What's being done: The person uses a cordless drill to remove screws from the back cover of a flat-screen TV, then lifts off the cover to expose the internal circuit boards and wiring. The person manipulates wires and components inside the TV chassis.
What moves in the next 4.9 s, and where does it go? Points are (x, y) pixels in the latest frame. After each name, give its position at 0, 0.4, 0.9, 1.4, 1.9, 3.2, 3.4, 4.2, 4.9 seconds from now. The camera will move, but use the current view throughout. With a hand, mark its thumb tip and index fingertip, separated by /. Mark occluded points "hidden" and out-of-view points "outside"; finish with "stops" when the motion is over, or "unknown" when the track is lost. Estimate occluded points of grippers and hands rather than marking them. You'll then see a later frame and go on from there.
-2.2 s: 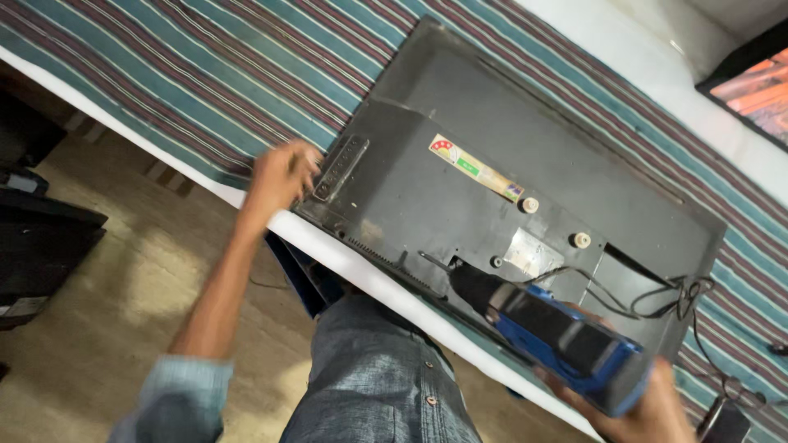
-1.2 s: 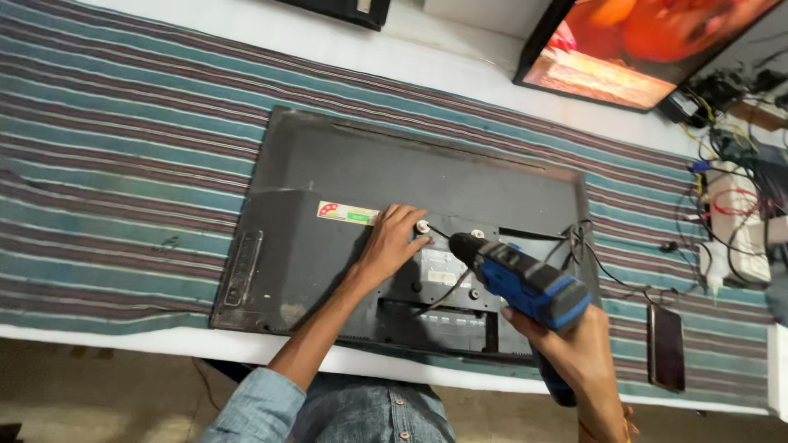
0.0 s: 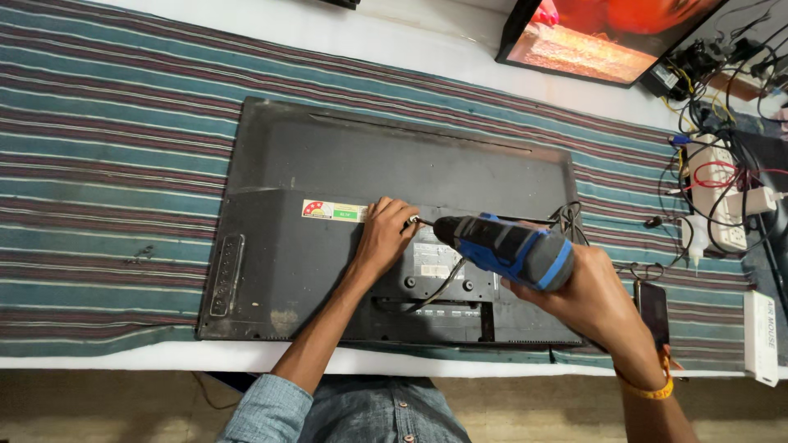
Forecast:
blue and black cordless drill: (507, 249) (490, 192) (479, 181) (478, 178) (462, 170) (469, 186) (416, 167) (140, 141) (150, 153)
left hand: (420, 226)/(417, 213) (420, 232)/(416, 211) (420, 231)/(416, 212) (419, 228)/(415, 211) (417, 228)/(410, 220) (486, 282)/(455, 246) (433, 255)/(400, 224) (210, 180)/(164, 167) (353, 354)/(347, 292)
right hand: (504, 283)/(521, 256) (505, 237)/(493, 187) (493, 229)/(494, 189) (499, 226)/(501, 195) (493, 221)/(493, 166) (475, 201)/(464, 184) (449, 203)/(438, 180) (541, 294)/(549, 273) (505, 354)/(500, 298)

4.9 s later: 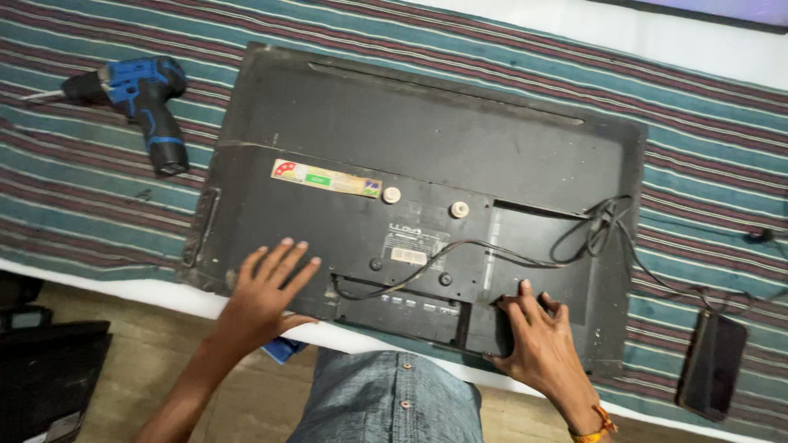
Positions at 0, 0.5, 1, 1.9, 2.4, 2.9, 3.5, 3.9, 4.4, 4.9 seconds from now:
blue and black cordless drill: (139, 92) (139, 92) (139, 92) (139, 92) (139, 92) (139, 92) (144, 87) (147, 89) (347, 80) (532, 252)
dark grey TV back cover: (400, 256) (385, 261) (386, 259) (391, 246) stops
black power cord: (601, 228) (601, 228) (601, 228) (604, 235) (608, 233) (610, 237) (615, 220) (619, 231) (604, 211) (604, 211)
left hand: (316, 326)/(315, 263) (237, 205)/(201, 195) (230, 185)/(210, 185) (375, 192)/(370, 182) (377, 189)/(373, 177) (331, 151)/(333, 136) (183, 119)/(125, 113) (190, 125)/(157, 135) (350, 163)/(316, 142) (385, 237)/(380, 214)
right hand: (489, 361)/(497, 298) (564, 288)/(629, 274) (582, 282)/(627, 272) (611, 253)/(616, 243) (601, 252)/(599, 244) (603, 266)/(598, 253) (600, 245)/(597, 240) (613, 235)/(617, 229) (399, 175)/(414, 155) (519, 279)/(560, 247)

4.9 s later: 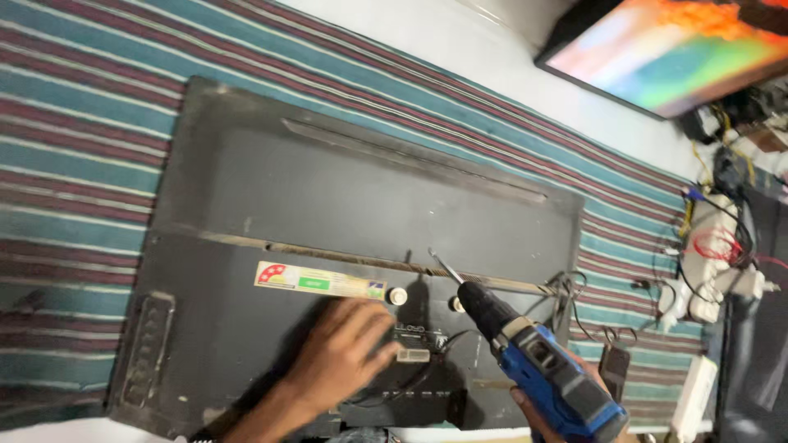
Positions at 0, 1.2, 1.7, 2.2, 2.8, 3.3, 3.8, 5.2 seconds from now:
blue and black cordless drill: (542, 369) (531, 309) (585, 359) (527, 313) (419, 289) (52, 100) (8, 124) (8, 124)
left hand: (395, 349)/(387, 323) (386, 324)/(379, 305) (380, 290)/(379, 276) (200, 221)/(204, 237) (398, 393)/(376, 320) (116, 177)/(69, 186) (267, 340)/(243, 285) (325, 249)/(300, 235)
right hand: (521, 383)/(548, 345) (534, 352)/(518, 274) (579, 390)/(583, 311) (500, 290)/(521, 239) (408, 302)/(415, 252) (450, 313)/(459, 285) (465, 393)/(491, 356) (478, 285)/(482, 265)

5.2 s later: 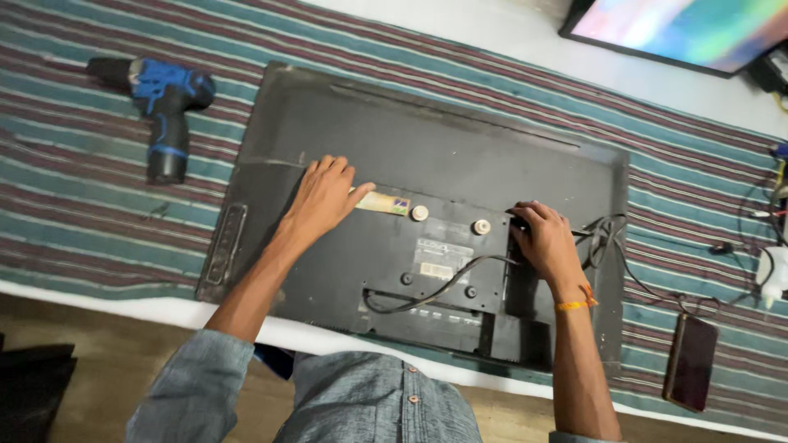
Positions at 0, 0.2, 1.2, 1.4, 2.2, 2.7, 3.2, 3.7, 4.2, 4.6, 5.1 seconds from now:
dark grey TV back cover: (419, 268) (419, 268) (423, 271) (424, 269) (437, 260) (439, 267) (442, 263) (439, 255) stops
left hand: (367, 189)/(348, 182) (366, 175)/(348, 177) (283, 164)/(274, 157) (278, 162)/(262, 152) (247, 227)/(229, 234) (239, 234)/(222, 231) (245, 214)/(221, 224) (228, 193)/(228, 214) (245, 192)/(237, 208) (242, 188)/(235, 206) (248, 184)/(245, 202)
right hand: (513, 229)/(515, 210) (517, 223)/(523, 217) (517, 224)/(519, 215) (525, 229)/(530, 215) (580, 278)/(621, 276) (625, 263)/(637, 268) (614, 256)/(617, 289) (622, 269)/(627, 284) (568, 275)/(580, 264) (408, 291)/(423, 270) (236, 231)/(239, 204)

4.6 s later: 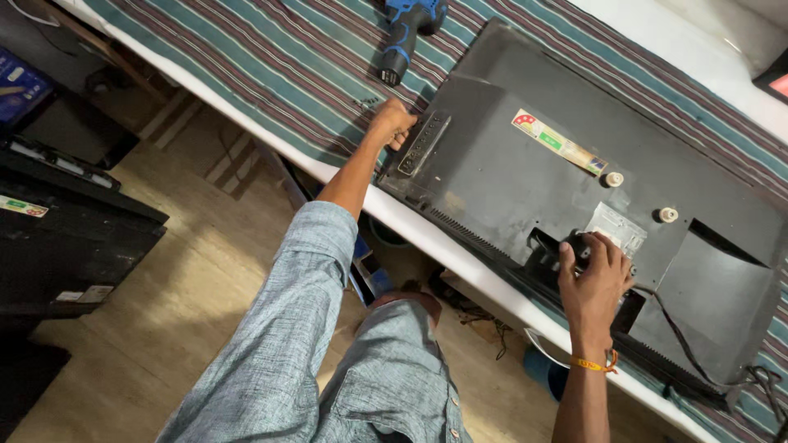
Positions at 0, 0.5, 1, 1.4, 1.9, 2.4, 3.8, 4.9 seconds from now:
blue and black cordless drill: (414, 15) (414, 15) outside outside (571, 153) (499, 155) (580, 41) (402, 45)
dark grey TV back cover: (591, 240) (593, 237) (536, 191) (532, 194) (575, 210) (584, 212) (586, 208) (569, 237)
left hand: (427, 114)/(415, 127) (431, 114)/(420, 128) (436, 106)/(425, 122) (432, 112)/(423, 124) (438, 109)/(428, 123) (442, 109)/(432, 123) (443, 105)/(432, 121) (415, 120)/(415, 132)
right hand: (564, 248)/(584, 235) (464, 127)/(473, 108) outside/(382, 6) (555, 3)/(519, 13) (583, 176)/(588, 140) (525, 168)/(546, 136) (599, 76)/(607, 51) (748, 181)/(775, 161)

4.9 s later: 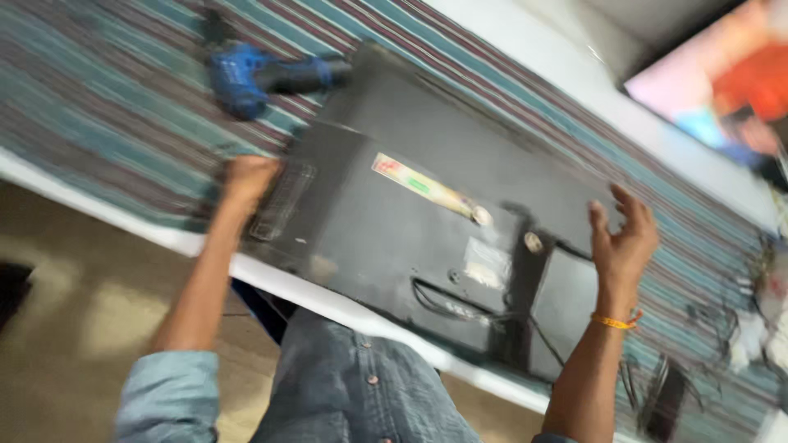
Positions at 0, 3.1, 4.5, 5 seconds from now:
dark grey TV back cover: (456, 265) (461, 279) (459, 270) (459, 268)
right hand: (596, 207)/(615, 188) (549, 407)/(591, 372) (544, 393)/(557, 336) (536, 389)/(551, 335)

